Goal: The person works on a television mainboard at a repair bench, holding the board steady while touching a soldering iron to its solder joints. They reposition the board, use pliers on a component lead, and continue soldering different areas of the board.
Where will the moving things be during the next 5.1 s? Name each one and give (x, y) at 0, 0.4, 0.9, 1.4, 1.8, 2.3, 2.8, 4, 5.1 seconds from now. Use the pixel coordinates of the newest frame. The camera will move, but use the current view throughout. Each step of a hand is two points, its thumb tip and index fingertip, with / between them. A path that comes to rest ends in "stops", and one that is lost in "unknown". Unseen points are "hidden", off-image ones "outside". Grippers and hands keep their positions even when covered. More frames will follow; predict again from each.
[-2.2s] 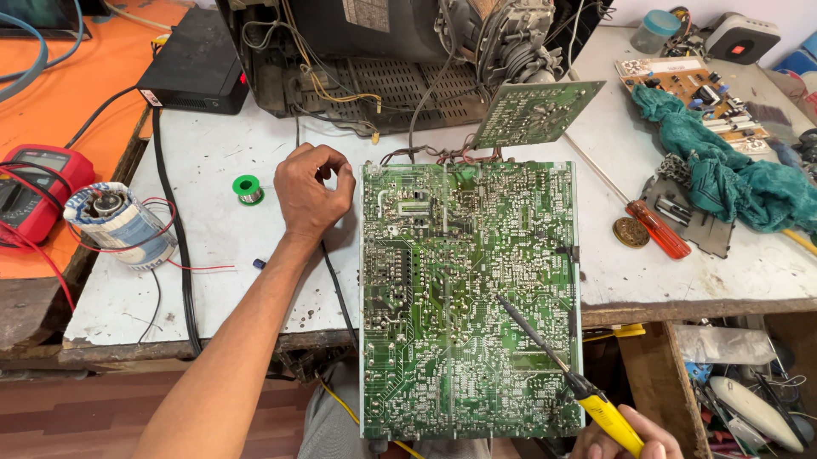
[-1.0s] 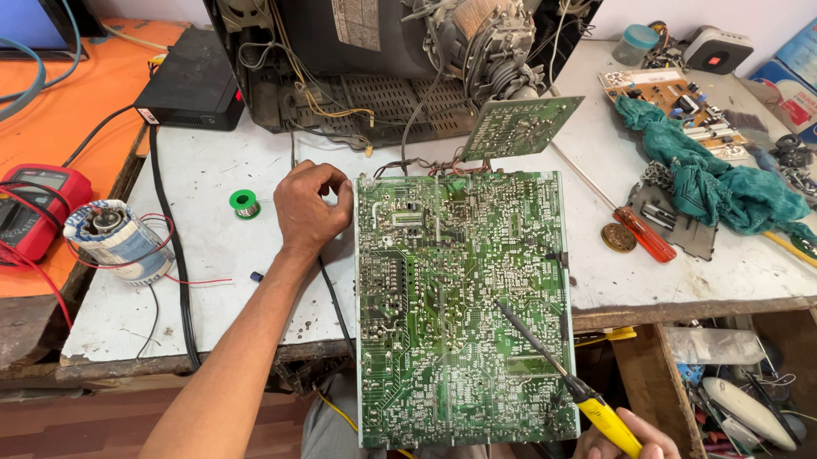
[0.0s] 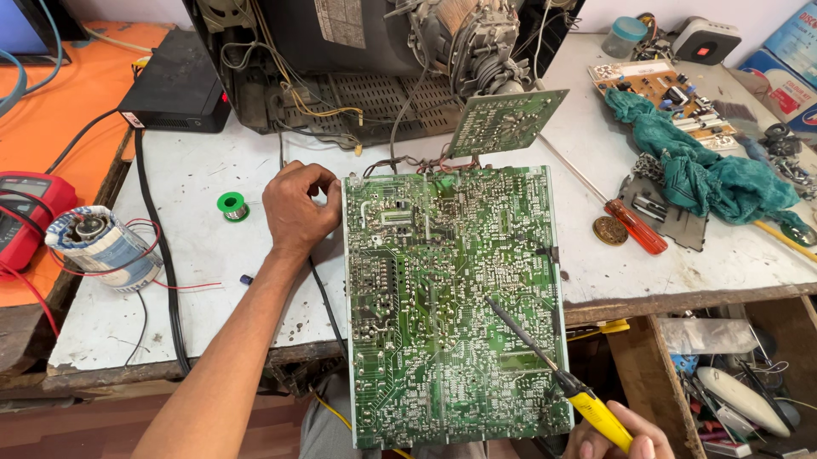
yellow soldering iron: (585, 403) (582, 403) (540, 411) (509, 415) (552, 357) (548, 320) (535, 297) (638, 278) (528, 302)
large green television mainboard: (454, 303) (454, 303) (454, 303) (454, 303) (454, 303) (449, 297) (447, 292) (436, 289) (444, 289)
left hand: (336, 184)/(332, 186) (335, 184)/(331, 186) (320, 175)/(319, 180) (353, 137)/(369, 148) (410, 167)/(432, 159) (424, 176)/(430, 176) (398, 185)/(421, 192) (409, 202)/(431, 196) (418, 175)/(436, 170)
right hand: (654, 444)/(620, 405) (653, 444)/(618, 404) (589, 425)/(565, 427) (549, 421)/(527, 424) (611, 411)/(591, 374) (607, 358)/(588, 332) (592, 328)/(573, 308) (652, 285)/(647, 278) (583, 336)/(566, 313)

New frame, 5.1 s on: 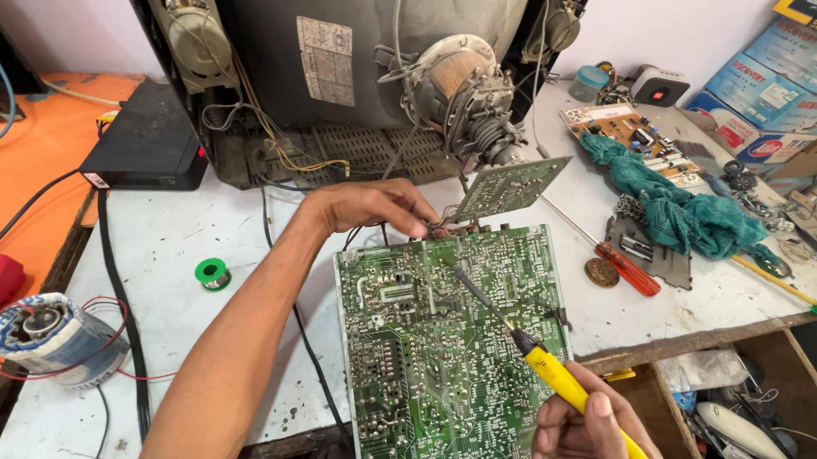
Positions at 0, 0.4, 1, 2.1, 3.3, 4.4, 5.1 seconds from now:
yellow soldering iron: (539, 360) (536, 352) (539, 353) (539, 355) (512, 360) (512, 359) (524, 362)
left hand: (420, 233)/(435, 225) (440, 244)/(430, 255) (441, 246)/(423, 256) (441, 246)/(421, 256) (439, 245)/(426, 254) (442, 247)/(405, 245) (444, 246)/(415, 252)
right hand: (605, 398)/(578, 368) (600, 391)/(571, 361) (597, 384)/(566, 357) (597, 391)/(571, 365) (544, 407)/(539, 375) (544, 408)/(540, 375) (575, 405)/(565, 373)

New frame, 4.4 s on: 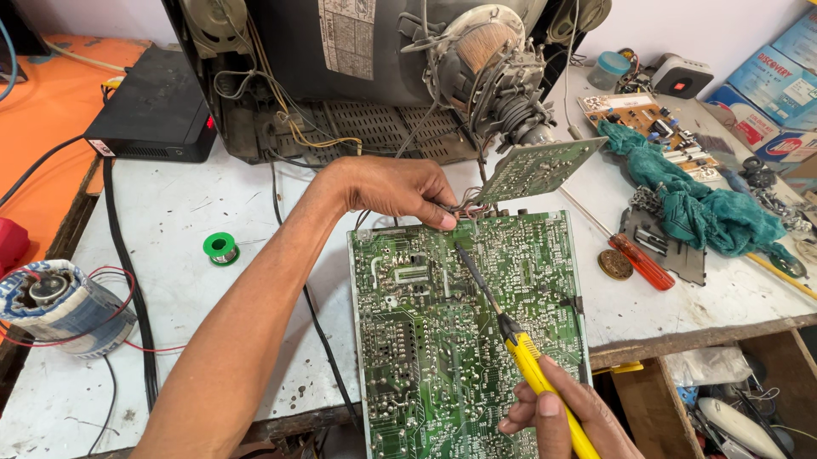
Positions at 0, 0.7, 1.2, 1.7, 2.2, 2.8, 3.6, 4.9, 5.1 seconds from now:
yellow soldering iron: (521, 347) (532, 351) (546, 343) (542, 344) (540, 341) (522, 345) (530, 348) stops
left hand: (456, 230)/(419, 226) (457, 230)/(428, 234) (458, 229)/(434, 237) (457, 229)/(443, 238) (455, 229)/(439, 234) (454, 230)/(435, 233) (456, 230)/(429, 235) (457, 228)/(440, 238) (456, 228)/(437, 236)
right hand: (552, 396)/(549, 363) (583, 395)/(572, 363) (603, 376)/(573, 352) (600, 386)/(581, 359) (596, 386)/(579, 357) (546, 391)/(545, 360) (571, 400)/(563, 367) (572, 393)/(564, 362) (572, 391)/(564, 360)

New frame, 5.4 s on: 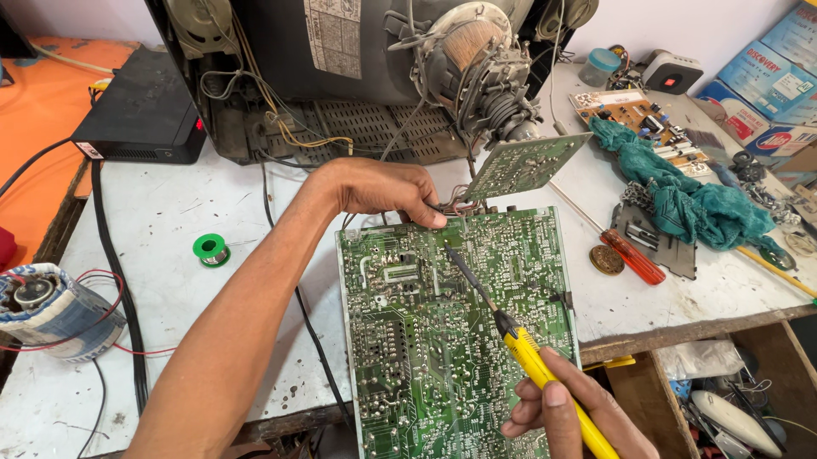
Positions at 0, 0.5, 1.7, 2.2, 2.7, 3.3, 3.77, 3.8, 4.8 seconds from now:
yellow soldering iron: (518, 342) (524, 341) (514, 340) (513, 339) (513, 338) (512, 341) (527, 341) (526, 341) (663, 396)
left hand: (445, 227)/(424, 237) (443, 228)/(428, 232) (440, 230)/(428, 226) (441, 230)/(428, 230) (440, 229)/(430, 228) (420, 219)/(450, 210) (419, 219)/(455, 206) (419, 218)/(456, 205) (368, 164)/(374, 153)
right hand: (559, 384)/(550, 356) (565, 387)/(558, 354) (545, 382)/(542, 355) (543, 379)/(539, 354) (542, 379)/(538, 354) (541, 380)/(537, 354) (556, 387)/(552, 355) (558, 389)/(553, 356) (708, 455)/(686, 419)

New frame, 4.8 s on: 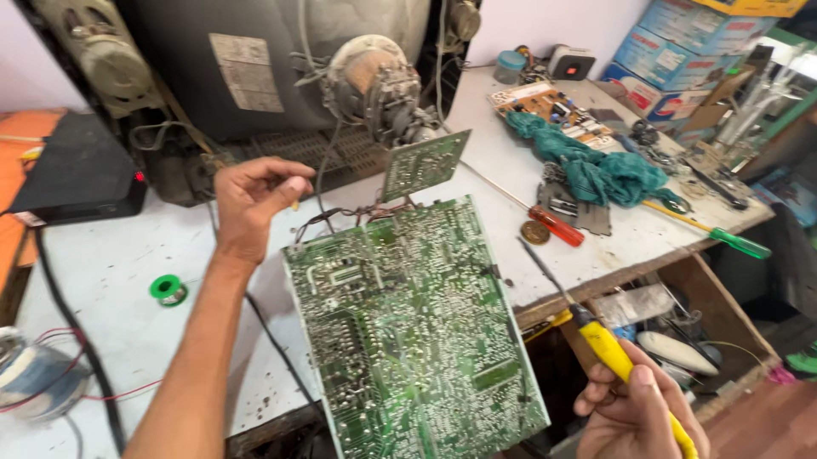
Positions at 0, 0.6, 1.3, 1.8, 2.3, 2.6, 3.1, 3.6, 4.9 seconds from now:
yellow soldering iron: (596, 335) (446, 318) (443, 320) (436, 323) (432, 325) (428, 330) (425, 333) (424, 334) (542, 326)
left hand: (304, 184)/(308, 174) (309, 195)/(315, 201) (305, 192)/(311, 197) (306, 192)/(310, 197) (304, 191)/(309, 197) (302, 190)/(308, 196) (316, 197)/(318, 203) (316, 196)/(318, 202) (290, 255)/(289, 230)
right hand: (636, 374)/(617, 350) (465, 348)/(462, 318) (460, 351)/(458, 321) (452, 353)/(451, 325) (444, 359)/(440, 331) (439, 364)/(436, 337) (435, 369)/(430, 340) (435, 371)/(429, 346) (548, 362)/(559, 337)

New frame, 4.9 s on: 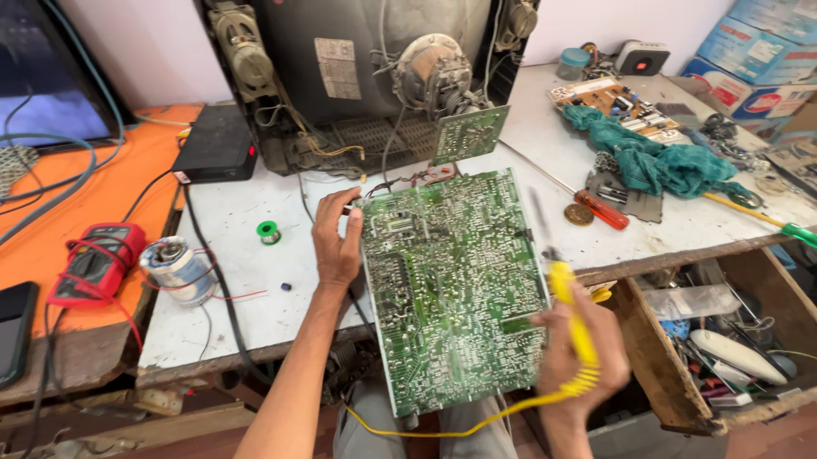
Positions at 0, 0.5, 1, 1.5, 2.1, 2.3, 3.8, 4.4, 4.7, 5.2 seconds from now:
yellow soldering iron: (562, 280) (625, 309) (478, 248) (475, 245) (473, 246) (475, 247) (463, 248) (465, 250) (464, 251) (458, 258)
right hand: (565, 311)/(577, 291) (651, 336)/(636, 321) (489, 254)/(487, 235) (486, 253)/(484, 235) (484, 256)/(483, 237) (485, 256)/(482, 238) (465, 264)/(468, 241) (468, 268)/(470, 245) (468, 269)/(471, 247) (459, 280)/(459, 258)

